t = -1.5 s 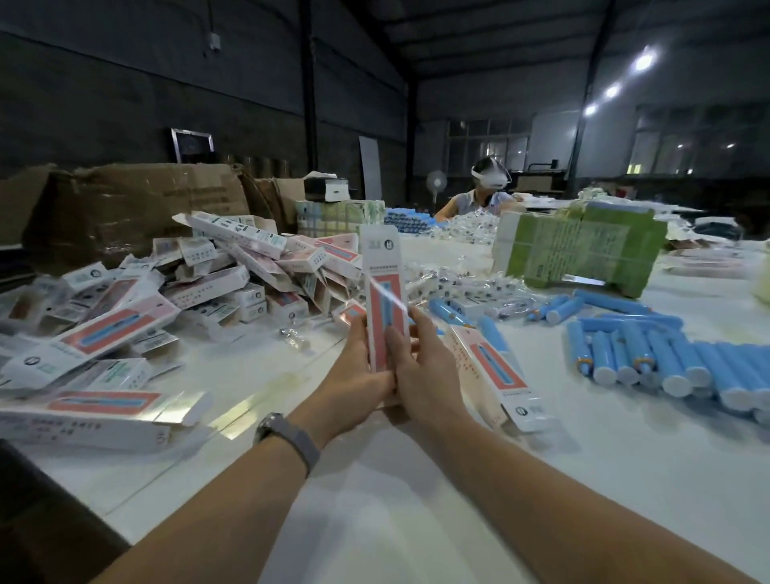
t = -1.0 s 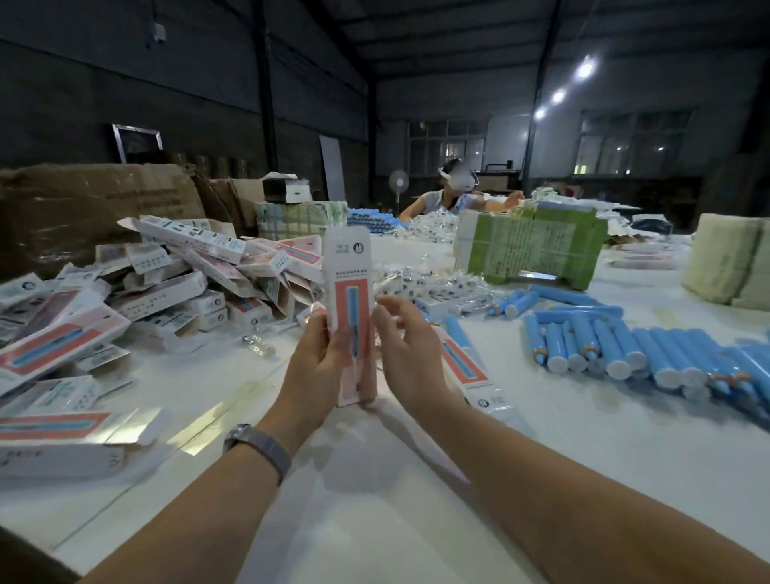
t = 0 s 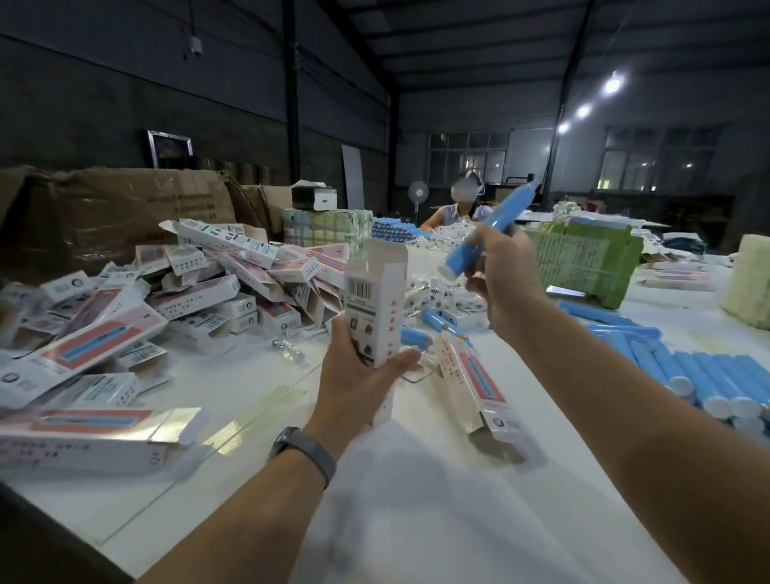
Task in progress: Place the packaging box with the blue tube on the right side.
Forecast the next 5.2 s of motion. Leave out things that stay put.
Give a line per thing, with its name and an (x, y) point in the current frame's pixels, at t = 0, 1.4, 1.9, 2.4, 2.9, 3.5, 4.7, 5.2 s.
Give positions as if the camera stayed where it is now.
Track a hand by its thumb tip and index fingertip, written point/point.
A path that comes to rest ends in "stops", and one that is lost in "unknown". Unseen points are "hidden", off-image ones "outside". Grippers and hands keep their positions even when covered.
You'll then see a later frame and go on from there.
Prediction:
white and pink packaging box: (377, 328) (298, 308) (275, 307) (365, 316) (393, 328) (396, 350) (396, 367) (397, 367)
brush head in clear wrapper: hidden hidden (333, 341) (422, 246) hidden hidden hidden hidden
left hand: (421, 350)/(371, 319) (308, 323)/(283, 313) (287, 322)/(263, 314) (374, 326)/(346, 310) (397, 344)/(377, 321) (392, 329)/(387, 312) (386, 327)/(391, 287) (383, 317)/(388, 287)
right hand: (470, 237)/(471, 229) (358, 272)/(353, 259) (298, 352)/(300, 348) (444, 229)/(440, 201) (409, 282)/(415, 277) (395, 292)/(414, 250) (403, 311)/(413, 279) (407, 313)/(410, 296)

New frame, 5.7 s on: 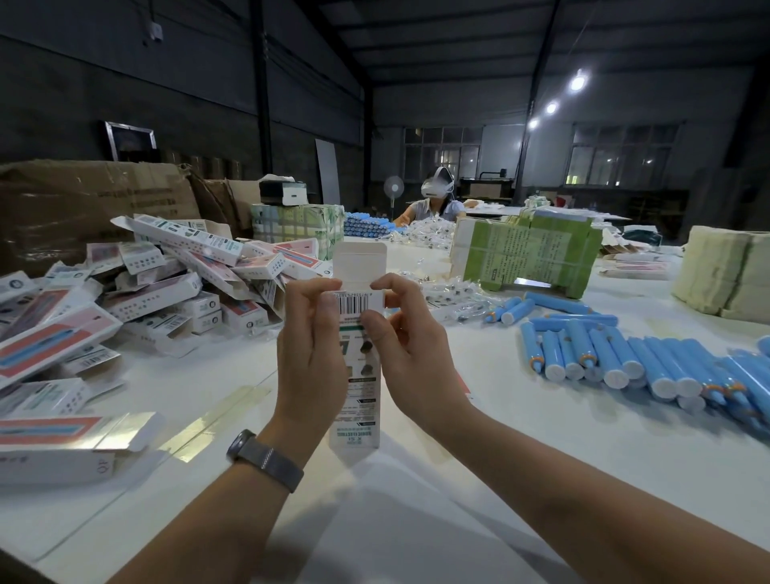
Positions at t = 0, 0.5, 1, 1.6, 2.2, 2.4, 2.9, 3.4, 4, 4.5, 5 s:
left hand: (330, 288)/(346, 283) (331, 287)/(341, 286) (331, 289)/(350, 281) (339, 289)/(343, 266) (338, 289)/(347, 288) (340, 294)/(346, 287) (336, 287)/(345, 288) (347, 294)/(344, 270) (355, 299)/(341, 260) (382, 318)/(349, 265) (406, 341)/(348, 255)
right hand: (366, 307)/(369, 290) (367, 309)/(367, 291) (365, 312)/(367, 271) (370, 308)/(359, 283) (369, 309)/(356, 288) (365, 308)/(354, 287) (361, 290)/(356, 294) (360, 285)/(352, 286) (362, 280)/(353, 280) (358, 279)/(354, 285) (356, 280)/(354, 287)

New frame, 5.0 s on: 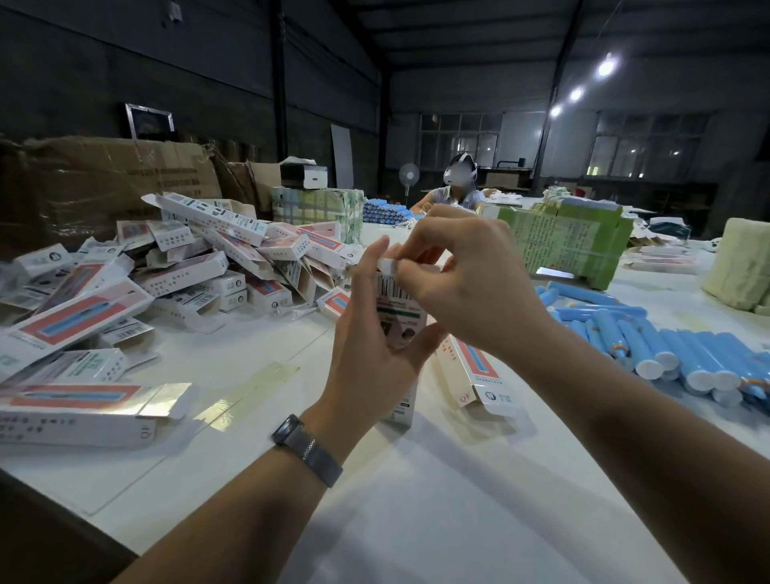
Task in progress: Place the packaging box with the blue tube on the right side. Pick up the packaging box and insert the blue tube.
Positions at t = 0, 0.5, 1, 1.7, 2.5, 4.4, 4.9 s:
left hand: (444, 321)/(391, 231) (444, 322)/(378, 228) (442, 322)/(388, 237) (432, 313)/(377, 266) (437, 309)/(384, 260) unknown
right hand: (398, 257)/(396, 264) (387, 254)/(398, 264) (386, 257)/(392, 266) (403, 271)/(397, 265) (405, 274)/(407, 268) unknown

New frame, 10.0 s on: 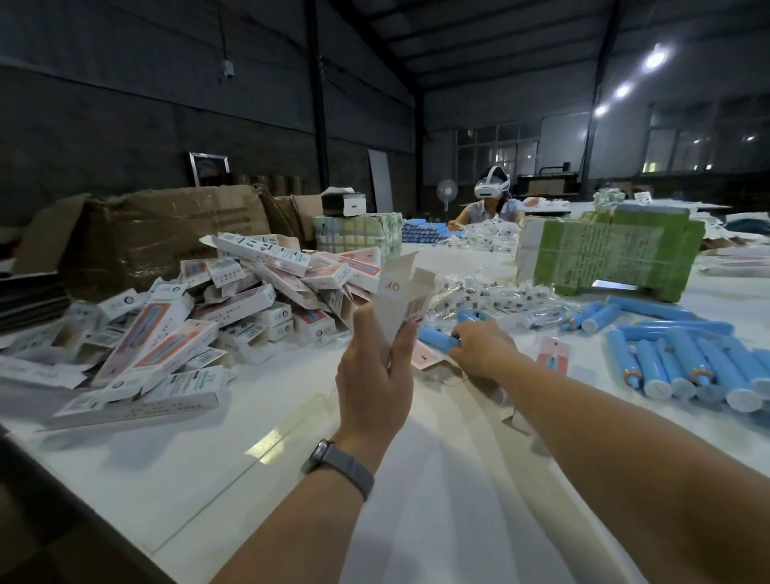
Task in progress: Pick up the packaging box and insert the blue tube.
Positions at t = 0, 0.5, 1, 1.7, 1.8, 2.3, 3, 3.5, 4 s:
white and pink packaging box: (397, 319) (383, 325) (402, 325) (416, 329) (413, 329) (404, 327) (420, 340) (421, 351) (422, 368)
blue tube: (438, 340) (492, 222) (463, 206) (440, 275) (437, 270) (408, 295) hidden hidden hidden
left hand: (411, 320)/(386, 312) (390, 314)/(373, 311) (419, 325)/(397, 315) (436, 330)/(414, 318) (434, 326)/(412, 316) (421, 321)/(403, 308) (424, 321)/(405, 280) (408, 315)/(408, 280) (404, 316)/(411, 290)
right hand: (459, 343)/(457, 342) (530, 171)/(523, 187) (484, 130)/(482, 148) (437, 242)/(454, 218) (438, 227)/(458, 209) (422, 278)/(417, 276) (419, 291)/(414, 317) (403, 292)/(404, 283) (414, 311)/(429, 287)

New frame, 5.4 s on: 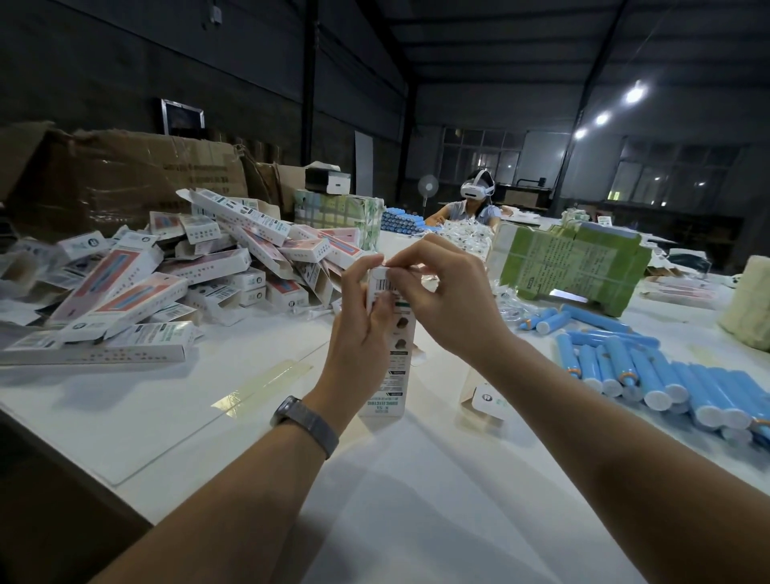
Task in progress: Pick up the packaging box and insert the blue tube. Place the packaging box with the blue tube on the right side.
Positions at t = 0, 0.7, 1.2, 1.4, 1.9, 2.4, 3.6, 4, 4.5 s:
white and pink packaging box: (391, 342) (393, 342) (391, 345) (392, 343) (410, 345) hidden hidden hidden hidden
left hand: (387, 287)/(393, 256) (388, 287)/(395, 257) (387, 289)/(391, 265) (386, 290)/(389, 269) (400, 298)/(415, 247) unknown
right hand: (392, 270)/(388, 269) (391, 262)/(387, 267) (405, 281)/(410, 272) (407, 284)/(410, 281) (404, 321)/(434, 252) unknown

